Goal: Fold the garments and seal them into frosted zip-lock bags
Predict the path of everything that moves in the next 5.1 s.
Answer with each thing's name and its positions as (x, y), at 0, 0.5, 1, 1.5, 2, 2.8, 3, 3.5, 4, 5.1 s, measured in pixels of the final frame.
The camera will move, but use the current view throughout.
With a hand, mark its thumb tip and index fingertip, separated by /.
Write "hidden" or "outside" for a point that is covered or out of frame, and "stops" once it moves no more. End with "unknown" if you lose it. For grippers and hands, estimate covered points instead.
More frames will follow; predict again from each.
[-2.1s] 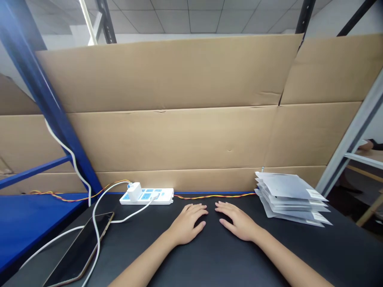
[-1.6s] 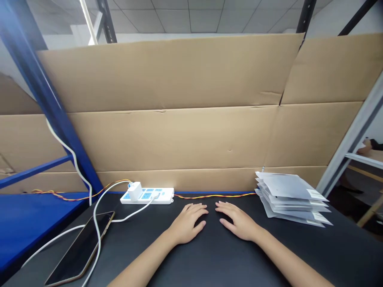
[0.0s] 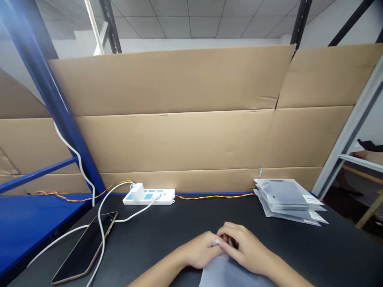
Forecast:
frosted zip-lock bag: (230, 273) (239, 273) (223, 254) (218, 251) (217, 272) (213, 271) (214, 269) (219, 274) (223, 278) (212, 263)
left hand: (227, 247)/(220, 258) (228, 241)/(217, 252) (207, 210)/(205, 222) (204, 208)/(203, 218) (215, 236)/(222, 237) (206, 238)/(208, 241) (206, 235)/(207, 238) (215, 241)/(215, 243) (220, 240)/(217, 246) (206, 223)/(208, 229)
right hand: (221, 240)/(219, 239) (229, 239)/(229, 239) (240, 235)/(242, 238) (232, 229)/(238, 235) (226, 236)/(231, 243) (226, 242)/(229, 240) (228, 241)/(229, 238) (228, 259)/(229, 253) (229, 250)/(245, 262) (236, 226)/(231, 227)

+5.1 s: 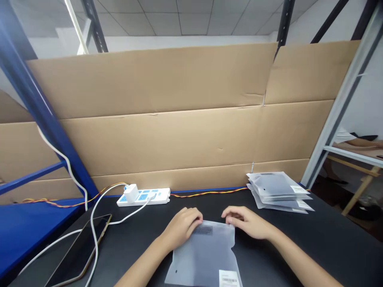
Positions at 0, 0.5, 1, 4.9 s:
frosted zip-lock bag: (205, 256) (202, 260) (213, 273) (184, 212)
left hand: (200, 219)/(202, 225) (203, 222)/(203, 227) (217, 240)/(220, 240) unknown
right hand: (228, 219)/(224, 221) (224, 228)/(224, 235) (225, 270)/(228, 260) unknown

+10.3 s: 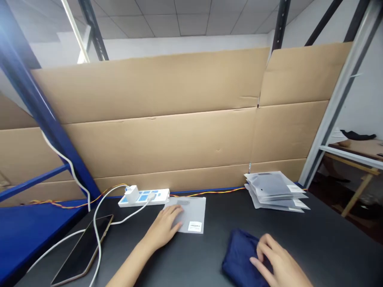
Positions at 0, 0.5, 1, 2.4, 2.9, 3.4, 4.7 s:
frosted zip-lock bag: (187, 214) (186, 249) (200, 268) (194, 271) (183, 270) (183, 270) (181, 266)
navy blue garment: (245, 258) (241, 233) (224, 229) (212, 236) (213, 244) (213, 252) (204, 244)
left hand: (180, 222)/(186, 213) (178, 231)/(186, 222) (196, 251)/(200, 254) (205, 243)/(199, 243) (188, 229)/(186, 235) (193, 228)/(191, 234) (187, 225)/(186, 230)
right hand: (253, 258)/(258, 264) (246, 223)/(246, 220) (229, 221)/(228, 214) (212, 242)/(208, 226) (217, 247)/(210, 227) (211, 263)/(203, 240) (212, 262)/(201, 237)

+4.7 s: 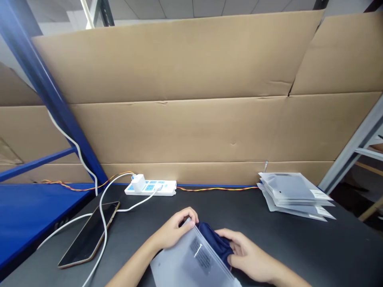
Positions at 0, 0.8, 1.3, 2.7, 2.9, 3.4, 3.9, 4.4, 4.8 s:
frosted zip-lock bag: (190, 265) (206, 268) (210, 270) (221, 268) (228, 271) (231, 275) (228, 269) (226, 268) (226, 263)
navy blue garment: (215, 245) (217, 243) (220, 261) hidden hidden hidden hidden hidden hidden
left hand: (196, 221)/(195, 226) (202, 237)/(200, 237) (202, 239)/(199, 242) (198, 251)/(196, 251) (200, 238)/(203, 248) (219, 248)/(217, 256) (213, 257)/(211, 259) (215, 246)/(215, 256) (211, 248)/(206, 256)
right hand: (225, 266)/(212, 236) (234, 264)/(215, 238) (239, 261)/(223, 253) (235, 239)/(235, 239) (237, 236)/(232, 230) (221, 240)/(221, 235) (228, 227)/(231, 229) (228, 226)/(229, 229) (232, 221)/(237, 225)

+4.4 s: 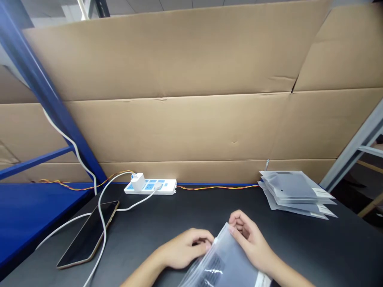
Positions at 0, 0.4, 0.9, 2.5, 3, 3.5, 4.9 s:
frosted zip-lock bag: (227, 267) (228, 263) (220, 250) (198, 196) stops
frosted zip-lock bag: (294, 185) (294, 185) (294, 185) (293, 185) (274, 226) (228, 279) (222, 265)
left hand: (217, 245)/(216, 256) (212, 248)/(207, 255) (217, 249)/(221, 232) (215, 192)/(214, 185) (208, 240)/(211, 241) (208, 250)/(207, 253) (199, 220)/(198, 231)
right hand: (229, 226)/(231, 228) (234, 220)/(238, 224) (231, 219)/(236, 222) (297, 194)/(292, 188) (294, 242)/(286, 236) outside (237, 237)/(232, 243)

